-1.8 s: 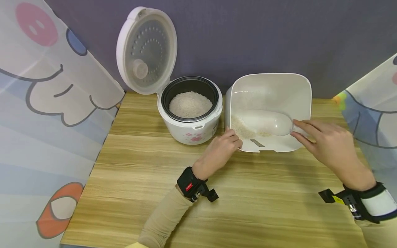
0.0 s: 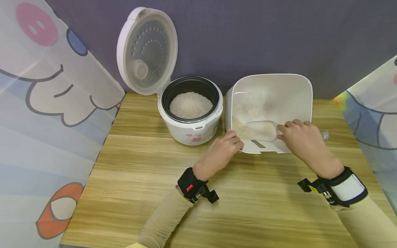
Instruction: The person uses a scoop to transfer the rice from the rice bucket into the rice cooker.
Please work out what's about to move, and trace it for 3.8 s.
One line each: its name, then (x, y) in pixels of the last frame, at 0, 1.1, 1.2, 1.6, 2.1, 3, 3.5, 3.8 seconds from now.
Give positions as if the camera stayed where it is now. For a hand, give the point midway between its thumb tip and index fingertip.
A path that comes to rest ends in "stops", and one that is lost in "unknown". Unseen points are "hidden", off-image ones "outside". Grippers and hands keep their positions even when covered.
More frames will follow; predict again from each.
clear plastic rice scoop: (269, 132) (256, 131) (255, 130) (257, 124) (262, 118) (273, 110) (273, 99) (257, 86)
left hand: (241, 146) (243, 151) (244, 150) (246, 149) (247, 145) (246, 134) stops
right hand: (284, 134) (267, 134) (266, 133) (269, 129) (277, 124) (291, 116) (293, 101) (275, 86)

